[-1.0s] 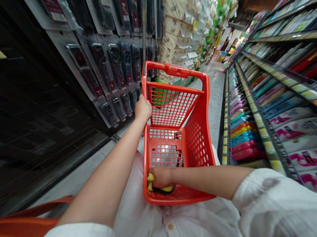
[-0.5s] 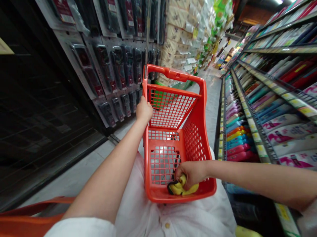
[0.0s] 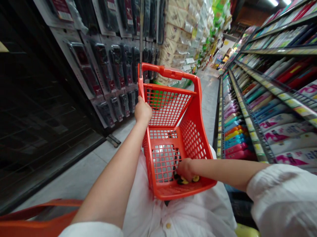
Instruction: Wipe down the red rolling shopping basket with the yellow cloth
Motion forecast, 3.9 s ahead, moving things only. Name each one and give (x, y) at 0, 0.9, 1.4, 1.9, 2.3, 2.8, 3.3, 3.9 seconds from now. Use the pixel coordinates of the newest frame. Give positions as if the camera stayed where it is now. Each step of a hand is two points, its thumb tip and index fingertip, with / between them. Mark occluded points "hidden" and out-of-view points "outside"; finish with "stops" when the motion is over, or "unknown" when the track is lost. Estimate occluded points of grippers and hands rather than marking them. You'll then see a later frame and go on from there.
yellow cloth with dark backing: (188, 155) (195, 113) (207, 161) (202, 148) (191, 93) (192, 109) (194, 150) (184, 141)
left hand: (145, 104)/(144, 99) (144, 102)/(141, 96) (147, 103)/(145, 97) (144, 103)/(141, 96) (141, 103)/(136, 96) (141, 103)/(138, 97) (141, 104)/(136, 96) (141, 104)/(131, 91)

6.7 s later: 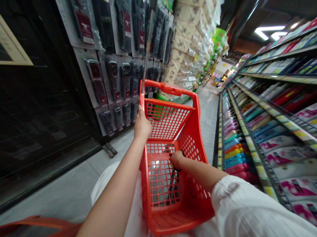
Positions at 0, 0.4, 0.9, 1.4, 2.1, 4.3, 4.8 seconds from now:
yellow cloth with dark backing: (175, 159) (182, 136) (188, 191) (185, 151) (188, 135) (177, 150) (186, 179)
right hand: (179, 173)/(174, 167) (184, 139)/(183, 137) (195, 195)/(191, 194) (189, 154)/(186, 150) (190, 139)/(188, 135) (181, 154)/(179, 151) (189, 180)/(182, 179)

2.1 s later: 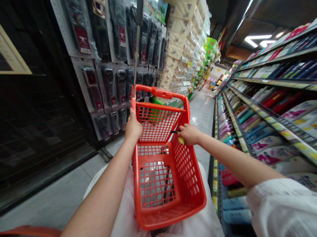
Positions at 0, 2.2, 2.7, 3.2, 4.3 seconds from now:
yellow cloth with dark backing: (181, 138) (171, 152) (179, 181) (158, 152) (160, 145)
right hand: (182, 141)/(180, 137) (175, 156)/(173, 153) (182, 182)/(175, 180) (158, 155)/(158, 149) (164, 147)/(163, 147)

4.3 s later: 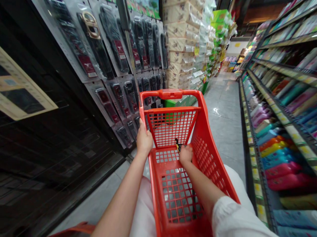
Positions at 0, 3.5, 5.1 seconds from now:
red rolling shopping basket: (182, 163) (182, 149) (184, 140)
yellow cloth with dark backing: (179, 147) (163, 223) (211, 139)
left hand: (148, 132)/(141, 116) (155, 147)/(152, 131) (165, 130)/(165, 120)
right hand: (184, 149)/(183, 148) outside/(157, 236) (219, 147)/(218, 151)

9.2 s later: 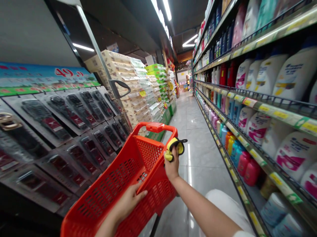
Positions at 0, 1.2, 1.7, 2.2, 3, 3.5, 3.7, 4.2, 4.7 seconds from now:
yellow cloth with dark backing: (174, 149) (175, 142) (172, 152) (166, 159) (156, 170) (158, 172) (166, 154) (150, 188) (166, 154)
left hand: (151, 191)/(154, 189) (146, 177)/(149, 192) (145, 175)/(148, 188) (146, 176)/(151, 185) (136, 171)/(151, 185) (139, 171)/(152, 183) (140, 169)/(152, 181) (138, 165)/(152, 174) unknown
right hand: (167, 151)/(172, 142) (167, 147)/(170, 138) (171, 152)/(169, 149) unknown

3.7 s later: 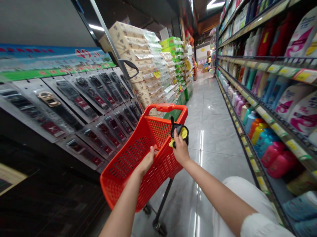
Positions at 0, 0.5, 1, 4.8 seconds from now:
yellow cloth with dark backing: (179, 135) (162, 162) (179, 135) (185, 143)
right hand: (176, 146)/(174, 130) (163, 174)/(155, 156) (177, 146)/(173, 133) (186, 137)/(185, 135)

